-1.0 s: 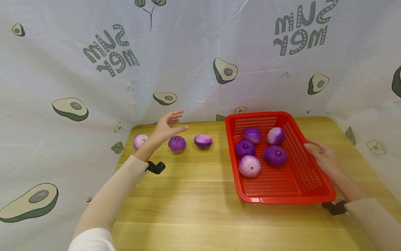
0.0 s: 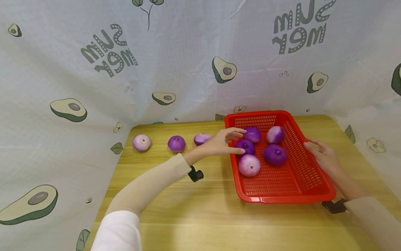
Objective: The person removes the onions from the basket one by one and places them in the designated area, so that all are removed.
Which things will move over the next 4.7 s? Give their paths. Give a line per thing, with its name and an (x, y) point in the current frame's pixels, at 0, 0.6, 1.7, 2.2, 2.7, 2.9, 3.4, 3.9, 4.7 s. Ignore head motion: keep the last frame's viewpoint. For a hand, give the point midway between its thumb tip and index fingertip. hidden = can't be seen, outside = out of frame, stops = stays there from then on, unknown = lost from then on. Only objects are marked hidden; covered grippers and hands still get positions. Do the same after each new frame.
pale pink onion: (249, 165) (249, 165) (250, 169) (251, 171) (252, 172) (253, 172) (260, 163) (260, 155) (220, 140)
left hand: (254, 142) (265, 157) (264, 166) (265, 172) (265, 173) (267, 171) (270, 161) (267, 150) (225, 136)

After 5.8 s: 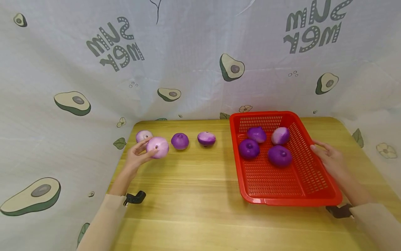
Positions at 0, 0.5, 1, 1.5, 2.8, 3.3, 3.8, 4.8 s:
pale pink onion: (157, 147) (149, 152) (149, 156) stops
left hand: (160, 145) (151, 149) (152, 152) (152, 153) (174, 124) (204, 114) (245, 115) (291, 131)

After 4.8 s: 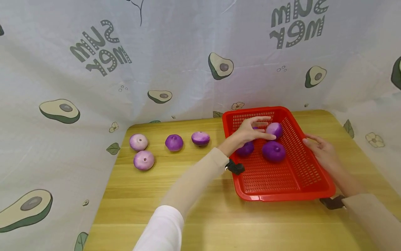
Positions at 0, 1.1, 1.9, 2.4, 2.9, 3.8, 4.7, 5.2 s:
large purple onion: (273, 151) (274, 151) (276, 152) (277, 153) (280, 140) (238, 131) (178, 151) (172, 159)
left hand: (282, 128) (289, 148) (287, 151) (290, 153) (294, 138) (249, 128) (187, 150) (180, 157)

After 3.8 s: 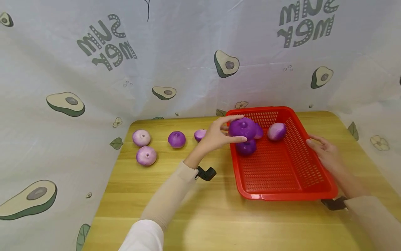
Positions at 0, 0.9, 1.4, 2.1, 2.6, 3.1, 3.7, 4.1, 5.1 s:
large purple onion: (242, 130) (182, 148) (175, 156) stops
left hand: (253, 127) (191, 147) (183, 155) (180, 155) (189, 137) (223, 116) (261, 114) (264, 120) (264, 136)

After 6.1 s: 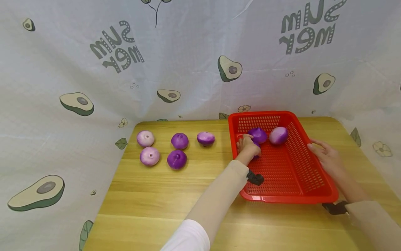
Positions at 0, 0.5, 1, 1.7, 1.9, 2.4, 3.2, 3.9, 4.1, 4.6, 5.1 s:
dark purple onion: (253, 151) (256, 151) (257, 151) (259, 148) (260, 144) (249, 139) (216, 145) (208, 153) (207, 156) stops
left hand: (266, 148) (270, 151) (272, 152) (275, 146) (276, 143) (267, 136) (231, 142) (220, 149) (219, 152) (217, 154) (216, 149)

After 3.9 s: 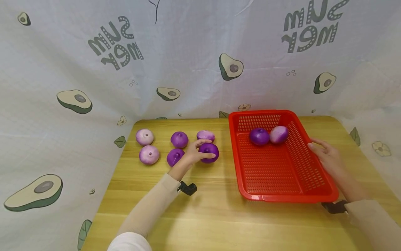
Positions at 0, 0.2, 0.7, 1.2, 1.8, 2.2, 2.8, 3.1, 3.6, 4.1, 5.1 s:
left hand: (220, 149) (219, 151) (217, 153) (216, 148) (231, 128) (253, 118) (270, 122) (273, 127) (272, 129) (272, 133) (272, 134)

